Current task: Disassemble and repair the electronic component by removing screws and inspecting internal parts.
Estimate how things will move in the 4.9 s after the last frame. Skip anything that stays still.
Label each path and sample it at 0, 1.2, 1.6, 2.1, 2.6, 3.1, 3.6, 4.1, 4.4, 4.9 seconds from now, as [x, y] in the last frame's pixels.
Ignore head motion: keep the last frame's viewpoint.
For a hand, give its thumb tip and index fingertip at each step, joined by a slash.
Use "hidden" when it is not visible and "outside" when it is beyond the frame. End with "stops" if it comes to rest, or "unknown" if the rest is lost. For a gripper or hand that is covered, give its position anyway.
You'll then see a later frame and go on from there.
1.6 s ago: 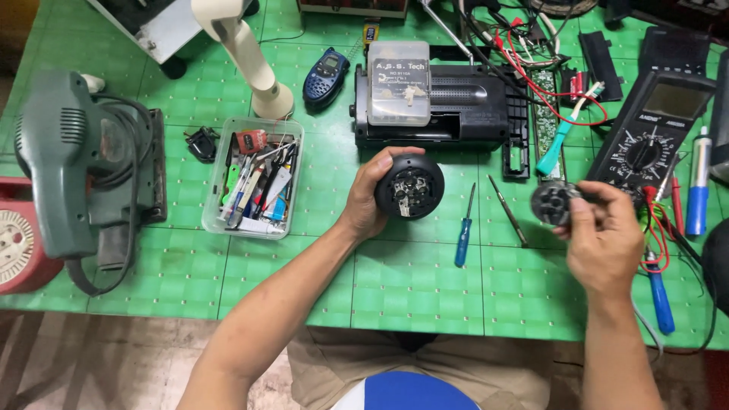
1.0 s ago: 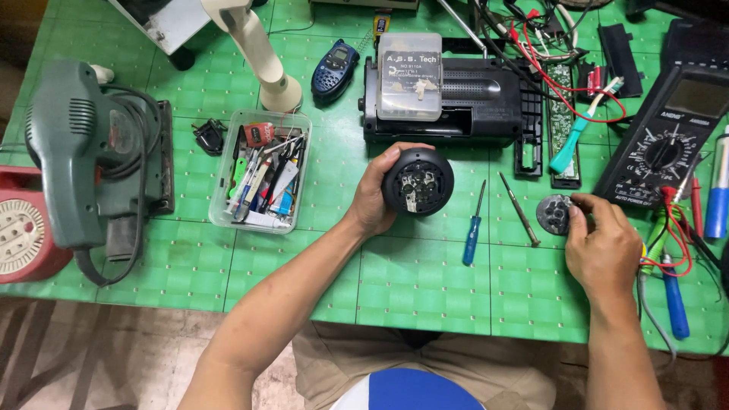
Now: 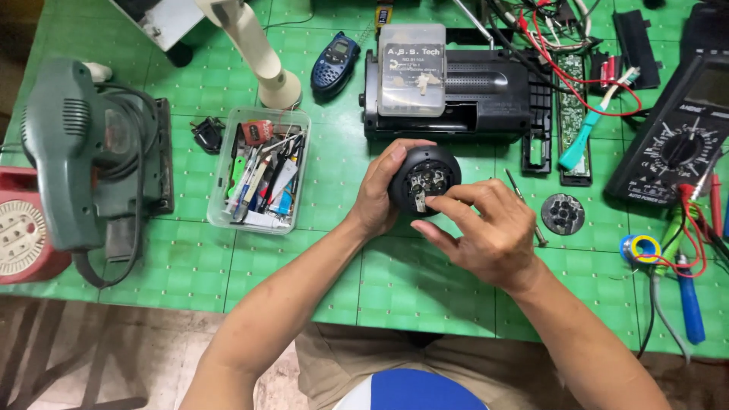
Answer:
round black speaker with exposed circuit board: [425, 181] [428, 184] [428, 185] [426, 186] [424, 185] [425, 185] [424, 185] [434, 187] [434, 189] [442, 196]
small silvery strip: [420, 202] [427, 201] [432, 201] [438, 197] [447, 191] hidden hidden hidden hidden hidden
left hand: [401, 149]/[430, 141] [408, 153]/[436, 146] [409, 154]/[437, 147] [410, 155]/[437, 146] [406, 155]/[435, 147] [405, 153]/[435, 147] [404, 152]/[433, 153] [416, 151]/[448, 161] [414, 154]/[445, 158] [450, 218]/[453, 161]
right hand: [421, 214]/[432, 198] [436, 198]/[436, 198] [442, 196]/[440, 198] [448, 191]/[447, 192] [460, 185]/[451, 181] [493, 180]/[468, 183] [569, 175]/[559, 170] [565, 227]/[545, 220] [563, 212]/[556, 207] [569, 211]/[573, 203]

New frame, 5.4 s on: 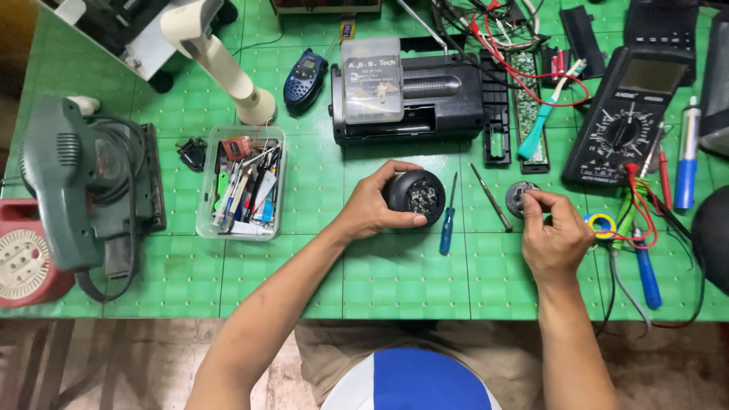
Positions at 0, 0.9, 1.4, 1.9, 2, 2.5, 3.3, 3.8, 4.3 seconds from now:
clear plastic tub of small tools: [241, 182] [241, 182] [244, 181] [290, 187] [296, 193] [307, 200] stops
left hand: [423, 221]/[418, 168] [423, 227]/[408, 171] [289, 199]/[283, 193] [332, 209]/[326, 198] [341, 209]/[330, 199] [309, 205]/[302, 184] [298, 195]/[283, 170] [340, 205]/[324, 186] [320, 203]/[322, 193]
right hand: [527, 190]/[531, 192] [521, 201]/[525, 205] [517, 197]/[522, 201] [513, 198]/[519, 203] [513, 198]/[518, 203] [515, 199]/[521, 204] [514, 198]/[521, 203] [528, 196]/[525, 190] [536, 202]/[527, 185]

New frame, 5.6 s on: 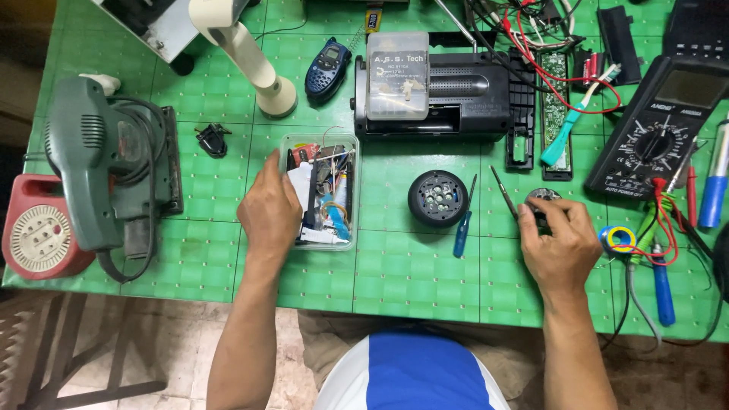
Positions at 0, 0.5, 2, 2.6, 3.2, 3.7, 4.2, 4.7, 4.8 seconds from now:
blue-handled pry tool: [663, 289] [663, 289] [663, 289] [663, 289] [669, 282] [718, 316] [525, 234] [511, 229] [517, 235]
left hand: [284, 177]/[275, 151] [316, 190]/[298, 178] [313, 185]/[324, 163] [316, 174]/[313, 163] [301, 170]/[298, 145] [444, 242]/[406, 180] [444, 231]/[403, 156] [438, 232]/[411, 166] [441, 229]/[413, 169]
right hand: [526, 205]/[534, 198] [514, 209]/[521, 211] [518, 210]/[523, 212] [503, 215]/[514, 222] [668, 298]/[689, 294] [710, 327]/outside [540, 255]/[537, 232] [523, 246]/[522, 225] [526, 249]/[527, 229]

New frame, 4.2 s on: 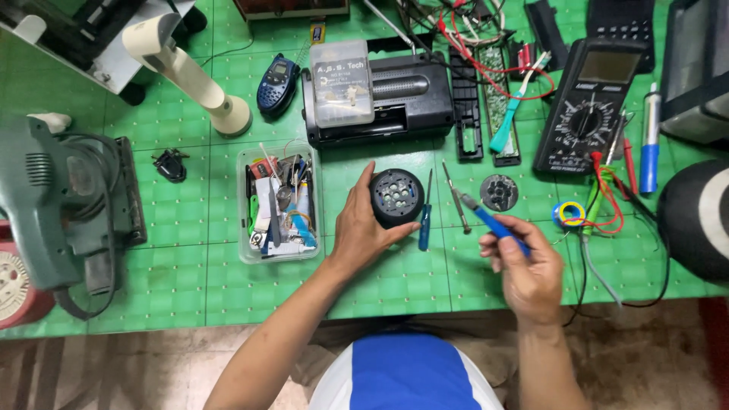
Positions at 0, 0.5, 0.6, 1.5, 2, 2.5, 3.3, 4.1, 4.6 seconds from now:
round black speaker with exposed circuit board: [396, 197] [393, 199] [394, 201] [391, 206] [390, 209] [394, 212] stops
blue-handled pry tool: [490, 221] [478, 217] [484, 222] [486, 232] [482, 229] [486, 227] [465, 190] [469, 184] [464, 218]
left hand: [416, 228]/[368, 161] [410, 229]/[376, 169] [412, 225]/[377, 172] [412, 235]/[372, 176] [413, 235]/[371, 179] [416, 235]/[375, 182] [417, 240]/[382, 182] [416, 245]/[382, 182] [416, 236]/[380, 180]
right hand: [506, 238]/[501, 217] [490, 232]/[487, 213] [493, 235]/[493, 216] [487, 237]/[499, 225] [483, 232]/[493, 221] [485, 225]/[494, 215] [456, 187]/[465, 184] [449, 186]/[454, 176] [445, 222]/[447, 214]

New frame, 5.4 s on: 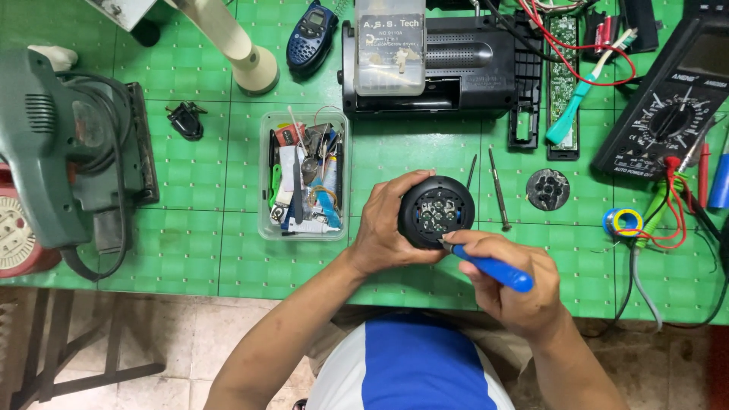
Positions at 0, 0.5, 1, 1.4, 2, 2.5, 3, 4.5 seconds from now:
round black speaker with exposed circuit board: [436, 212] [436, 213] [436, 213] [436, 213] [439, 207] [474, 195] [481, 197] [483, 192]
blue-handled pry tool: [490, 266] [478, 270] [503, 250] [497, 244] [570, 207] [530, 214] [533, 203] [533, 203]
cream desk lamp: [222, 31] [222, 31] [222, 31] [222, 31] [222, 31] [222, 31] [222, 31] [228, 13]
left hand: [452, 244]/[426, 177] [451, 240]/[425, 178] [456, 241]/[427, 176] [455, 241]/[429, 176] [459, 242]/[419, 171] [499, 224]/[450, 159] [502, 232]/[455, 160] [266, 51]/[222, 19]
right hand: [459, 261]/[470, 248] [443, 263]/[455, 250] [474, 246]/[482, 238] [470, 241]/[480, 232] [550, 225]/[570, 215] [522, 225]/[543, 215] [540, 220]/[548, 190] [516, 203]/[488, 176]

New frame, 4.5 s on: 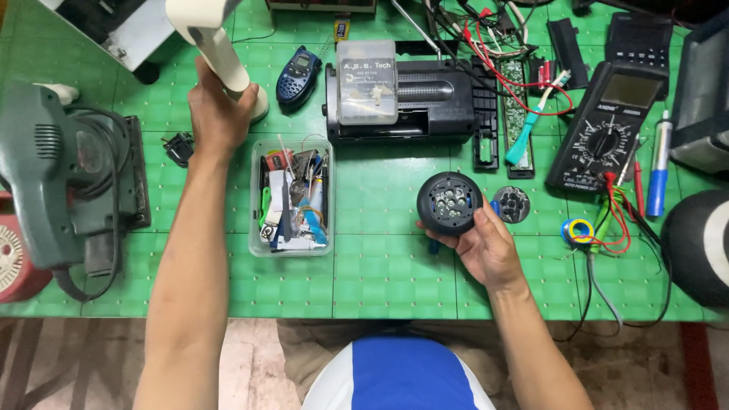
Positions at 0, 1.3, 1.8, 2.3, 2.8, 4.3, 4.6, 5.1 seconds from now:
round black speaker with exposed circuit board: [449, 204] [446, 209] [443, 211] [438, 205] [432, 205] [432, 209] stops
cream desk lamp: [221, 55] [365, 136] [367, 138] [373, 143] [379, 158] [375, 166] stops
left hand: [254, 86]/[215, 59] [366, 170]/[340, 140] [367, 168]/[341, 142] [367, 166]/[342, 142] [368, 173]/[344, 154] [438, 236]/[404, 190] stops
right hand: [477, 211]/[453, 191] [478, 217]/[460, 185] [475, 219]/[458, 186] [466, 212]/[453, 180] [460, 211]/[450, 175] [458, 210]/[447, 174] [456, 215]/[452, 176] [454, 217]/[449, 176]

